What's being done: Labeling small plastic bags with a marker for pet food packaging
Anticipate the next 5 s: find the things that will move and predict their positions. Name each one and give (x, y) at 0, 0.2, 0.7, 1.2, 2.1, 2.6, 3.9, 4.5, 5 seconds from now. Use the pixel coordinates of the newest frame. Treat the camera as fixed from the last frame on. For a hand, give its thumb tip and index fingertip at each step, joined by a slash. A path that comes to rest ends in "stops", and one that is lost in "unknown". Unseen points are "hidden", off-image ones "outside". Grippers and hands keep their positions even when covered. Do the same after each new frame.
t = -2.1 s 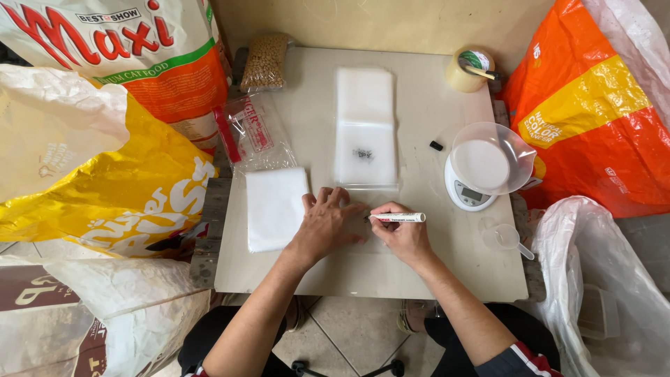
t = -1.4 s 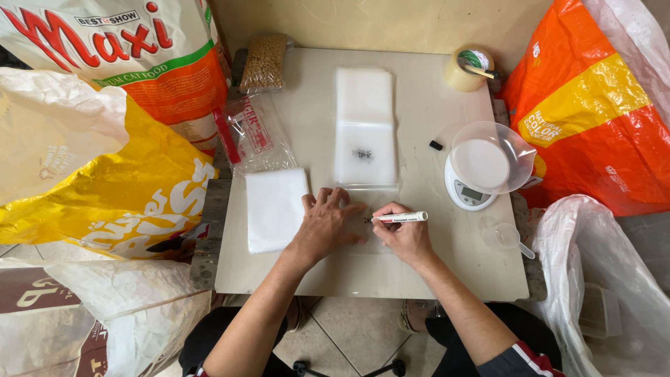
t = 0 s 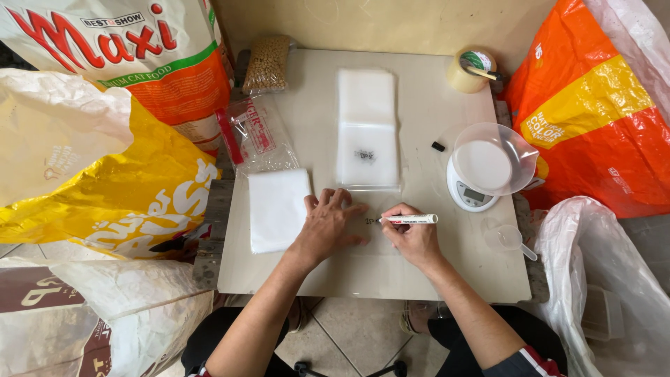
white marker pen: (409, 219) (409, 219) (410, 218) (426, 202) (436, 204) (446, 211) (444, 195) (406, 213) (399, 211)
small clear plastic bag: (375, 248) (375, 248) (375, 248) (375, 248) (393, 216) (393, 208) (367, 132) stops
left hand: (358, 241)/(364, 213) (358, 240)/(364, 213) (361, 242)/(364, 213) (363, 232)/(366, 212) (368, 184)/(367, 211) (359, 163)/(361, 142) (358, 84)/(348, 58) (283, 226)/(279, 205) (280, 168)/(267, 179)
right hand: (387, 224)/(383, 218) (385, 225)/(382, 218) (387, 224)/(385, 221) (420, 184)/(419, 183) (402, 199)/(417, 191) (420, 210)/(428, 202) (423, 190)/(430, 186) (391, 214)/(397, 203) (387, 213)/(390, 203)

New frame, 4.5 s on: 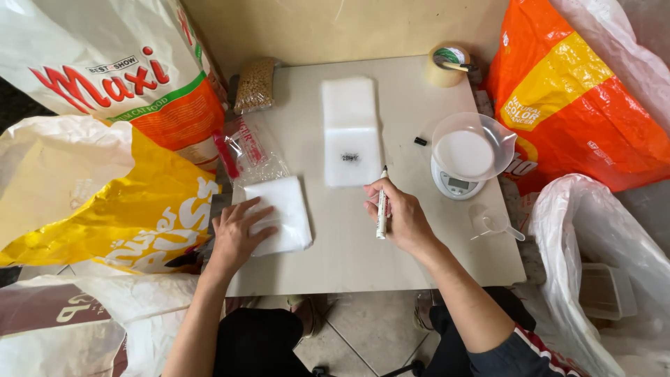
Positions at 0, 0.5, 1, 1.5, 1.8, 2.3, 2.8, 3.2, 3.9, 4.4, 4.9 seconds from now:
white marker pen: (382, 204) (378, 203) (380, 200) (383, 198) (387, 195) (396, 191) (409, 189) (416, 186) (393, 194) (392, 207) (389, 211)
small clear plastic bag: (277, 215) (275, 203) (269, 183) (265, 149) (275, 109) (333, 75) (357, 172) (358, 210) (356, 236) (358, 242) (358, 242)
left hand: (274, 229)/(270, 211) (266, 176)/(258, 188) (254, 150)/(253, 151) (259, 86)/(250, 90) (265, 29)/(258, 46) (325, 34)/(322, 37) (354, 195)/(358, 188) (361, 222)/(362, 220) (360, 227)/(359, 217) (344, 235)/(345, 206) (343, 234)/(347, 205)
right hand: (369, 207)/(372, 196) (367, 207)/(367, 197) (368, 203)/(369, 193) (370, 201)/(372, 191) (374, 197)/(377, 186) (381, 193)/(386, 182) (396, 186)/(401, 176) (405, 177)/(404, 170) (376, 189)/(368, 185) (364, 204)/(361, 200) (364, 215)/(363, 207)

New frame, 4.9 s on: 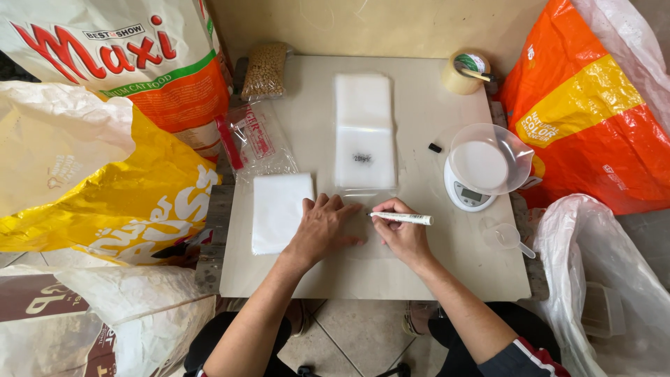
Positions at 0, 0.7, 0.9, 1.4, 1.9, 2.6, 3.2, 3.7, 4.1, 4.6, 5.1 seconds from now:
white marker pen: (403, 218) (395, 218) (394, 218) (392, 219) (398, 218) (397, 219) (404, 218) (403, 219) (404, 218) (424, 208) (412, 200)
left hand: (354, 239)/(359, 209) (358, 241)/(362, 209) (359, 242)/(362, 210) (358, 242)/(362, 210) (357, 240)/(360, 210) (357, 242)/(361, 211) (359, 241)/(360, 210) (357, 242)/(360, 210) (357, 241)/(360, 210) (365, 234)/(361, 211) (373, 225)/(362, 221)
right hand: (376, 220)/(376, 212) (372, 223)/(371, 218) (371, 223)/(370, 218) (370, 223)/(369, 218) (374, 224)/(372, 219) (374, 223)/(374, 220) (381, 225)/(379, 220) (380, 224)/(379, 220) (381, 224)/(380, 222) (417, 191)/(412, 182) (392, 194)/(406, 189)

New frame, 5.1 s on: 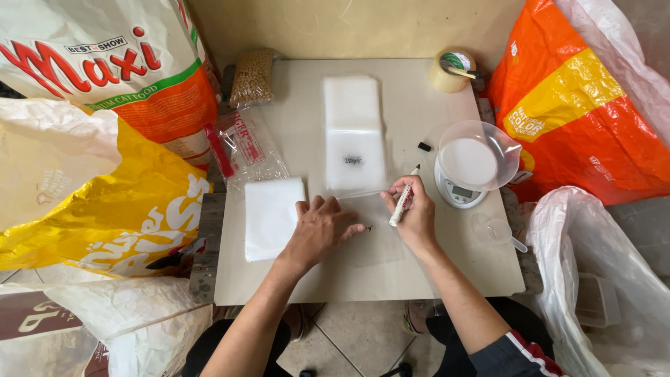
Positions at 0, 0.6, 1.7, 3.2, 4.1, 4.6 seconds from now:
white marker pen: (403, 199) (426, 216) (439, 192) (397, 183) (400, 205) (391, 209)
small clear plastic bag: (371, 246) (374, 223) (364, 141) (350, 139) (360, 136) (360, 136)
left hand: (365, 226)/(354, 222) (340, 190)/(369, 197) (358, 96)/(348, 75) (346, 89)/(346, 69) (283, 241)/(282, 209) (287, 226)/(283, 208)
right hand: (383, 194)/(396, 188) (391, 217)/(406, 209) (414, 182)/(427, 178) (382, 182)/(393, 176) (384, 210)/(392, 200) (379, 214)/(384, 205)

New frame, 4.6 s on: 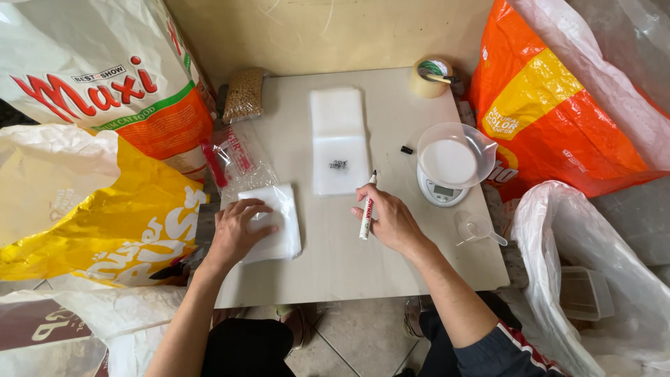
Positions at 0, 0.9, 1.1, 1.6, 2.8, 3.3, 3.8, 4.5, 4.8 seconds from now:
white marker pen: (367, 207) (368, 205) (369, 204) (371, 202) (403, 185) (404, 187) (403, 190) (378, 211) (375, 217)
small clear plastic bag: (269, 221) (268, 209) (265, 205) (254, 164) (342, 127) (344, 174) (348, 227) (345, 248) (345, 248)
left hand: (274, 229)/(270, 213) (274, 196)/(251, 182) (249, 174)/(243, 166) (240, 108)/(240, 113) (347, 156)/(349, 150) (346, 217)/(349, 213) (351, 243)/(354, 241) (334, 239)/(336, 212) (335, 241)/(335, 212)
right hand: (356, 213)/(361, 203) (358, 210)/(359, 200) (359, 209)/(360, 199) (359, 208)/(363, 198) (386, 176)/(397, 171) (389, 177)/(394, 173) (387, 183)/(378, 172) (354, 211)/(350, 208) (350, 222)/(348, 215)

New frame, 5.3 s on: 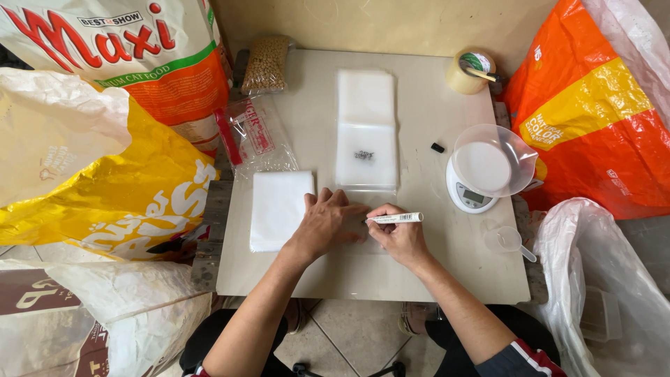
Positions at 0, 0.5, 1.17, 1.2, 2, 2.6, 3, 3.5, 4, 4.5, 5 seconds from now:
white marker pen: (395, 218) (392, 220) (391, 220) (392, 220) (396, 219) (403, 217) (404, 219) (402, 220) (404, 218) (425, 208) (412, 203)
left hand: (356, 240)/(364, 213) (358, 242)/(364, 211) (356, 240)/(364, 211) (356, 241)/(364, 211) (358, 240)/(364, 211) (355, 241)/(362, 211) (358, 241)/(362, 210) (359, 242)/(363, 210) (359, 241)/(361, 210) (363, 238)/(364, 211) (375, 237)/(370, 222)
right hand: (371, 224)/(369, 218) (368, 224)/(367, 217) (367, 223)/(367, 217) (367, 223)/(367, 217) (372, 225)/(372, 222) (378, 222)/(376, 216) (380, 224)/(378, 219) (379, 225)/(377, 220) (380, 224)/(378, 220) (418, 192)/(414, 185) (387, 199)/(403, 190)

